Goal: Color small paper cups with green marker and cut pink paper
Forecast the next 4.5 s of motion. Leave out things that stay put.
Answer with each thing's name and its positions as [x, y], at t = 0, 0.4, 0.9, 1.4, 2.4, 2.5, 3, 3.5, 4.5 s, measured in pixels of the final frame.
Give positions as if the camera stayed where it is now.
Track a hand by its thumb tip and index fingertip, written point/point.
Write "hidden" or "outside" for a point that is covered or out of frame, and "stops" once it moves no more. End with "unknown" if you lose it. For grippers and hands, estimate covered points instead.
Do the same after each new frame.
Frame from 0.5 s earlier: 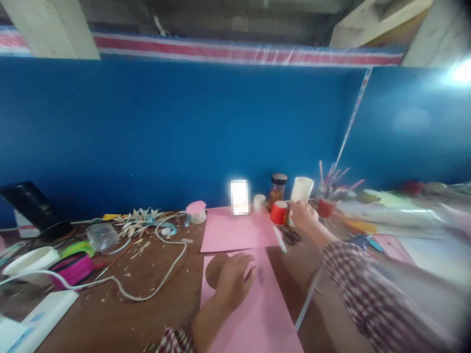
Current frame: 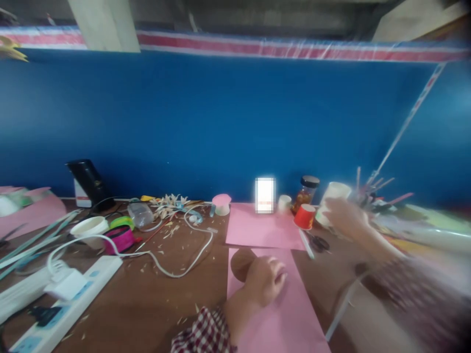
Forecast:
pink paper sheet with round cutout: [281, 312] [281, 312] [281, 312] [281, 312] [281, 312] [281, 312] [281, 312] [281, 312] [278, 340]
black-handled scissors: [317, 241] [317, 241] [317, 241] [317, 241] [317, 241] [317, 241] [317, 241] [317, 243] [312, 263]
small white paper cup: hidden [285, 208] [261, 227] stops
red paper cup: [305, 217] [279, 212] [287, 211] [285, 209] [315, 216] stops
left hand: [283, 272]/[282, 277] [281, 274]/[283, 277] [277, 267]/[279, 266] [281, 270]/[279, 272] [267, 260]/[266, 262] [267, 264]/[267, 264] [246, 285]/[245, 273] [257, 285]/[250, 280] [260, 285]/[255, 277]
right hand: [323, 209]/[324, 204] [286, 207]/[283, 200] [263, 218]/[259, 208] [286, 213]/[285, 201] [316, 237]/[316, 229] [315, 252]/[312, 244] [329, 250]/[324, 246] [318, 244]/[319, 242] [308, 266]/[302, 248]

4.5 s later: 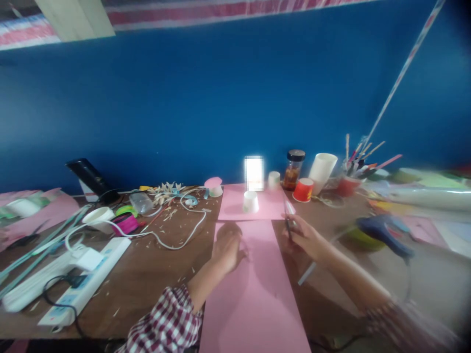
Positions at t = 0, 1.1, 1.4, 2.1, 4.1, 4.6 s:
pink paper sheet with round cutout: [252, 284] [228, 276] [221, 277] [233, 225] [202, 278] [201, 266]
black-handled scissors: [288, 227] [280, 223] [280, 227] hidden [288, 230] [288, 230]
left hand: [246, 250]/[242, 245] [222, 230]/[223, 228] [225, 234]/[226, 236] [221, 244]/[227, 235] unknown
right hand: [284, 231]/[282, 217] [289, 230]/[288, 228] [291, 236]/[283, 229] [280, 226]/[267, 229] [261, 287]/[253, 287] [257, 259]/[255, 260]

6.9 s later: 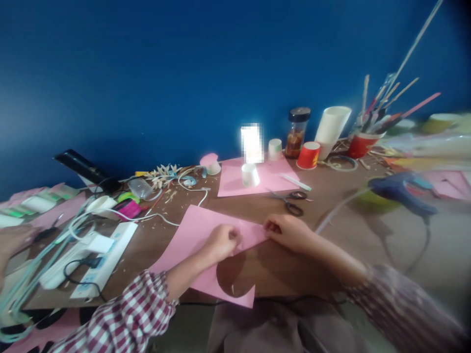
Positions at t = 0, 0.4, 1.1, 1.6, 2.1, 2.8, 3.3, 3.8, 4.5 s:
pink paper sheet with round cutout: [202, 235] [201, 237] [224, 217] [215, 203] [234, 259] [223, 260] [267, 201] hidden hidden
black-handled scissors: [290, 201] [290, 201] [290, 201] [281, 195] [284, 199] [283, 203] [347, 172] [346, 168] [246, 262]
left hand: [242, 236]/[239, 242] [241, 234]/[238, 242] [221, 209]/[219, 214] [176, 198]/[171, 198] [195, 226]/[197, 233] [179, 221]/[177, 222] [207, 171]/[209, 171] unknown
right hand: [269, 232]/[266, 231] [268, 235]/[265, 230] [261, 201]/[255, 194] [284, 200]/[282, 196] [296, 206]/[295, 207] [292, 208]/[285, 206] [330, 188]/[333, 171] [326, 189]/[329, 172] [248, 275]/[242, 267]

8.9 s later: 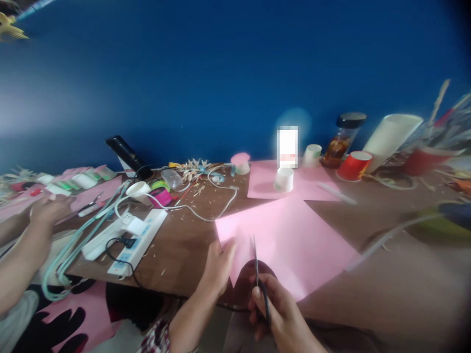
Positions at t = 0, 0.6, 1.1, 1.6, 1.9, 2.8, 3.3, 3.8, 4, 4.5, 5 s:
pink paper sheet with round cutout: [287, 245] [294, 247] [296, 249] [294, 247] [296, 247] [302, 243] [304, 244] [304, 239] [304, 237] [306, 230] [306, 230]
black-handled scissors: [258, 279] [263, 278] [266, 274] [266, 276] [266, 273] [268, 277] [269, 273] [271, 272] [272, 272] [273, 264] [334, 198]
small pink paper piece: hidden hidden hidden hidden hidden [240, 253] [240, 256] [239, 260] [239, 261] [228, 243] hidden
left hand: [238, 239]/[236, 253] [241, 244]/[235, 259] [244, 240]/[240, 256] [243, 241]/[238, 257] [245, 245]/[243, 260] [246, 251]/[242, 265] [240, 252]/[232, 260] [245, 258]/[235, 265] [245, 260]/[231, 270] [230, 244]/[226, 248] unknown
right hand: [254, 285]/[249, 284] [258, 282]/[253, 279] [261, 281]/[256, 276] [262, 283]/[256, 275] [262, 283]/[256, 280] [262, 285]/[259, 277] [264, 283]/[260, 276] [266, 282]/[262, 275] [266, 279]/[263, 275] [286, 281]/[262, 272] [320, 205]/[321, 192]

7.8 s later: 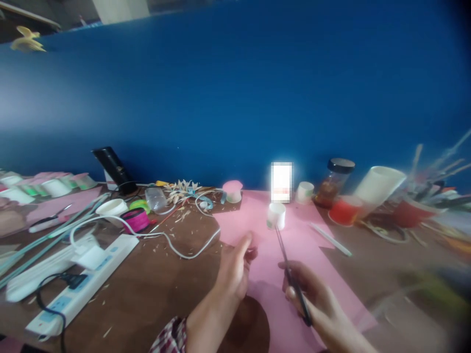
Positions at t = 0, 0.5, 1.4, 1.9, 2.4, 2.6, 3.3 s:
black-handled scissors: [289, 273] [283, 283] [285, 278] stops
small pink paper piece: [254, 230] [252, 237] [253, 238] stops
left hand: [254, 233]/[249, 235] [258, 239]/[258, 242] [263, 243]/[260, 245] [262, 243]/[257, 243] [267, 245]/[262, 248] stops
right hand: [285, 283]/[279, 265] [277, 291]/[271, 272] [276, 292]/[272, 271] [278, 288]/[272, 272] stops

